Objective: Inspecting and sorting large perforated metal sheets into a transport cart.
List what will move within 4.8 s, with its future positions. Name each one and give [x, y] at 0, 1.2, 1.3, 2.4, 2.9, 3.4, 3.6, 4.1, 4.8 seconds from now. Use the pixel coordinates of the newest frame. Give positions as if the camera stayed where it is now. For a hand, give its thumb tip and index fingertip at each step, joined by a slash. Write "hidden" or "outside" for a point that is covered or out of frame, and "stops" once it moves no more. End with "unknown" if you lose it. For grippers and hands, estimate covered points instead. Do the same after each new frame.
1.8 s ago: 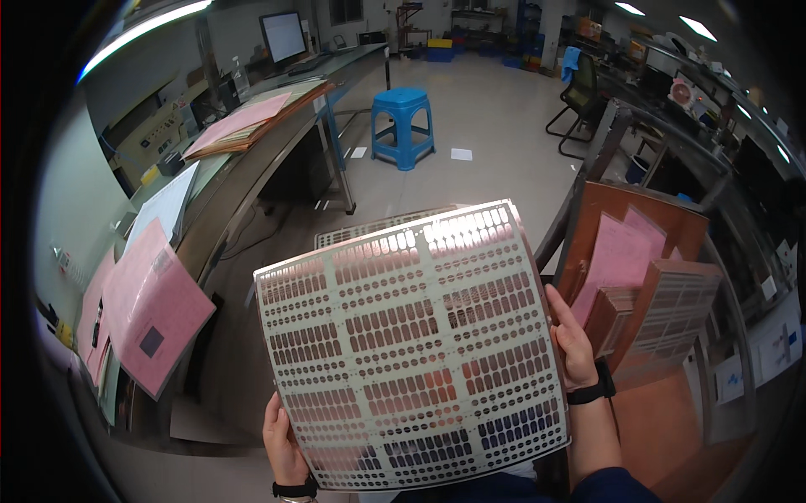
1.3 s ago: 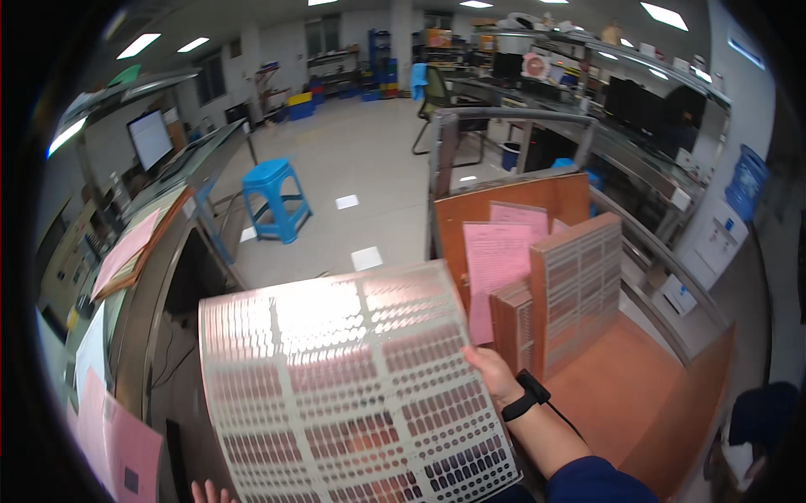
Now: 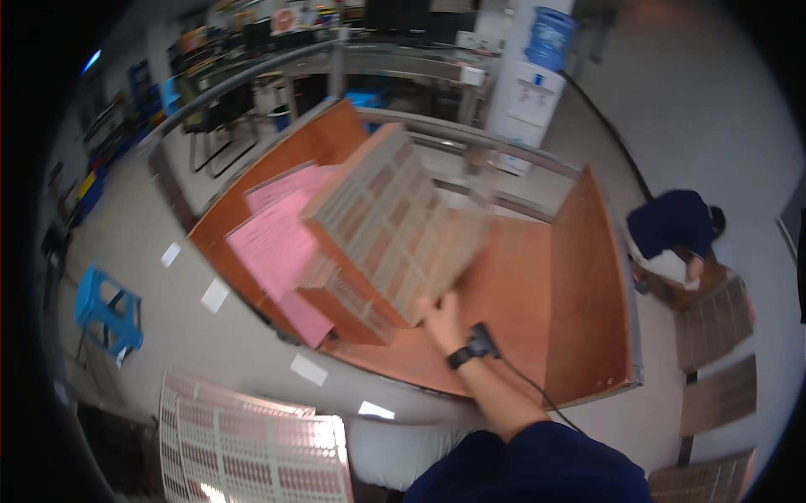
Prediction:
left hand: outside outside outside outside outside [327, 437]/[301, 411] [466, 425]/[463, 403] [481, 425]/[480, 414] [482, 426]/[480, 419]
right hand: [429, 299]/[442, 290] [344, 388]/[328, 371] [341, 395]/[324, 380] [307, 426]/[287, 414] [307, 429]/[286, 409] [589, 375]/[593, 340] [630, 349]/[637, 320] [613, 342]/[608, 320] [613, 345]/[611, 322]

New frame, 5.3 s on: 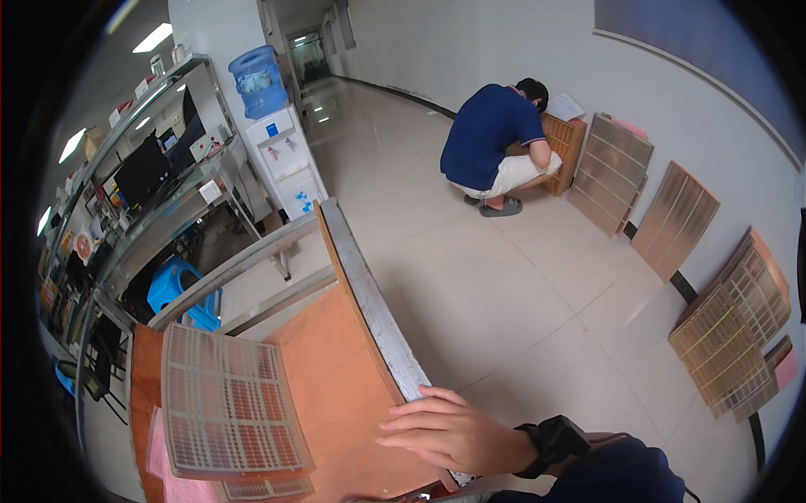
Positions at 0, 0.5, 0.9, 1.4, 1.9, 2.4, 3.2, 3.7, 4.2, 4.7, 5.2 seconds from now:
left hand: outside outside/[423, 502] outside outside unknown
right hand: [417, 449]/[388, 437] [420, 447]/[390, 438] [415, 446]/[388, 436] outside outside outside outside outside outside outside outside

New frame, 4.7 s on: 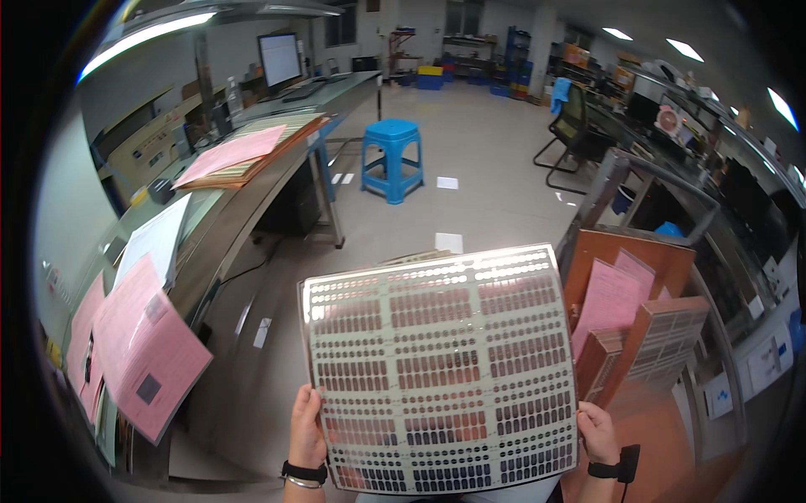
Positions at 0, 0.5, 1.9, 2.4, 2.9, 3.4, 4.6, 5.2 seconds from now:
perforated copper sheet: [438, 375] [467, 331] [454, 324] [466, 332] [477, 352] [517, 398] [610, 329] [675, 446]
left hand: [313, 392]/[320, 389] [292, 389]/[290, 378] [365, 413]/[373, 394] [341, 410]/[351, 393] [309, 373]/[331, 362] [370, 361]/[365, 332] [401, 378]/[402, 346] [376, 395]/[384, 384]
right hand: [581, 412]/[569, 405] [603, 378]/[597, 372] [567, 408]/[557, 383] [615, 395]/[596, 377] [603, 362]/[592, 355] [632, 332]/[632, 307] [576, 446]/[576, 418] [629, 460]/[630, 457]

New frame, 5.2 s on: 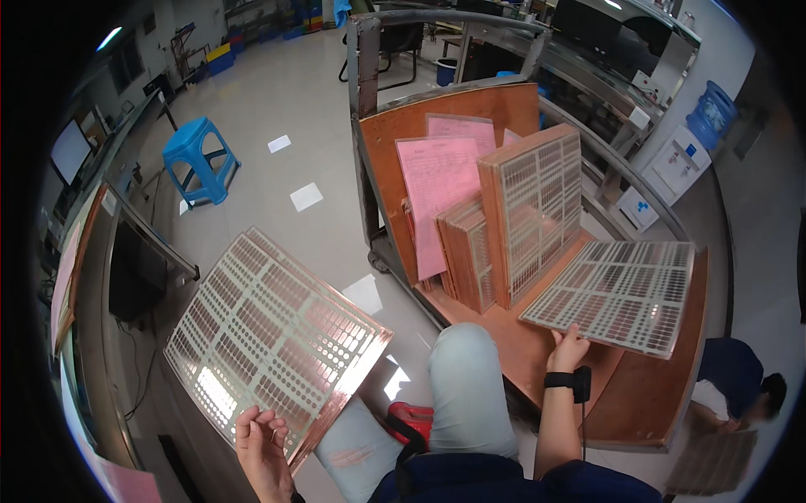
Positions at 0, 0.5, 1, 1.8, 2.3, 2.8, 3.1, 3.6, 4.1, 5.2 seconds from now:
perforated copper sheet: [617, 294] [538, 210] [534, 203] stops
perforated copper sheet: [275, 342] [275, 342] [275, 342] [291, 336] [285, 294] [325, 342] [336, 355] [324, 355] [350, 387] [301, 290]
left hand: [252, 423]/[254, 407] [225, 433]/[225, 420] [236, 437]/[235, 425] [221, 461]/[212, 433] [236, 446]/[240, 408] [235, 440]/[237, 422] [242, 442]/[250, 429] [226, 451]/[232, 435] [206, 457]/[198, 445] [271, 431]/[265, 401]
right hand: [574, 323]/[573, 317] [509, 285]/[524, 261] [362, 348]/[349, 322] [409, 269]/[388, 269] [420, 312]/[403, 306] [485, 272]/[452, 275] [469, 288]/[441, 297] [471, 297]/[450, 310] [465, 244]/[451, 236] [432, 316]/[413, 296]

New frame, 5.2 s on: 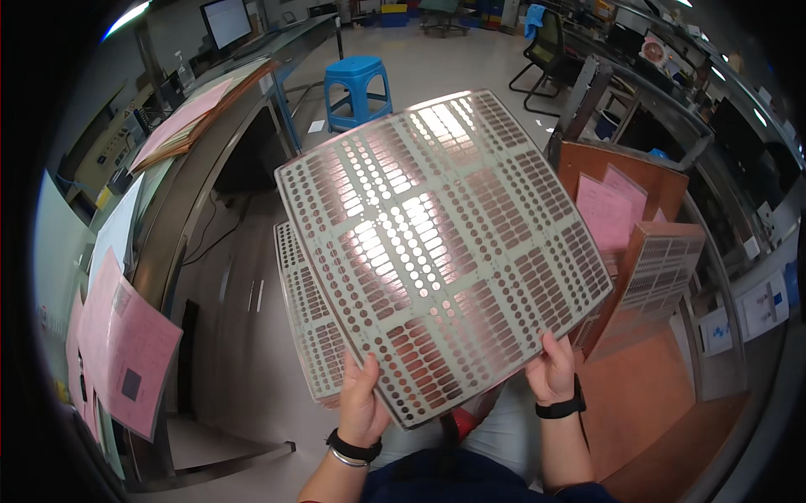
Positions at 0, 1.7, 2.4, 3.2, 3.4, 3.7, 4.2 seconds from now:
perforated copper sheet: [443, 251] [443, 259] [430, 335] [488, 325] [501, 322] [488, 305] [481, 310]
left hand: [366, 356]/[369, 327] [310, 341]/[323, 319] [258, 347]/[261, 340] [305, 344]/[320, 326] [304, 344]/[318, 325] [305, 353]/[315, 332] [322, 356]/[326, 337]
right hand: [558, 327]/[547, 305] [606, 321]/[589, 299] [606, 284]/[595, 280] [606, 297]/[596, 269] [601, 295]/[586, 273] [589, 314]/[574, 293] [602, 334]/[591, 314]

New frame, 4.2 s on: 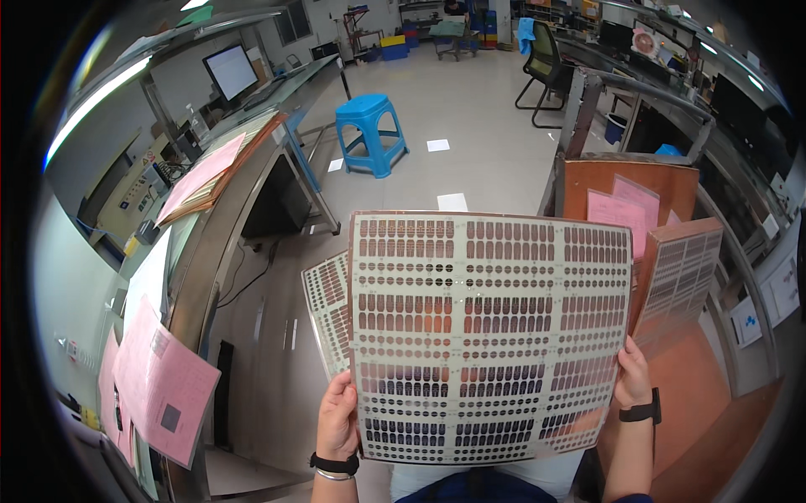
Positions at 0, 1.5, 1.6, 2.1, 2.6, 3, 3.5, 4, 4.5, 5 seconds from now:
perforated copper sheet: [491, 340] [717, 392] [706, 392] [675, 285] [673, 283] [675, 290] stops
perforated copper sheet: [330, 308] [330, 308] [330, 308] [330, 308] [330, 308] [330, 308] [330, 308] [330, 308] [425, 312] [457, 321]
left hand: [350, 390]/[354, 373] [364, 370]/[368, 349] [367, 369]/[371, 349] [376, 372]/[380, 355] [346, 374]/[351, 361] [324, 389]/[310, 380] [318, 387]/[322, 396] [308, 388]/[317, 390] [300, 391]/[320, 397] [307, 389]/[323, 384]
right hand: [620, 347]/[610, 329] [682, 421]/[687, 419] [671, 417]/[671, 415] [609, 348]/[644, 339] [619, 341]/[648, 325] [512, 346]/[515, 323] [488, 360]/[495, 334] [482, 383]/[481, 366] [537, 360]/[525, 347] [548, 365]/[534, 354]

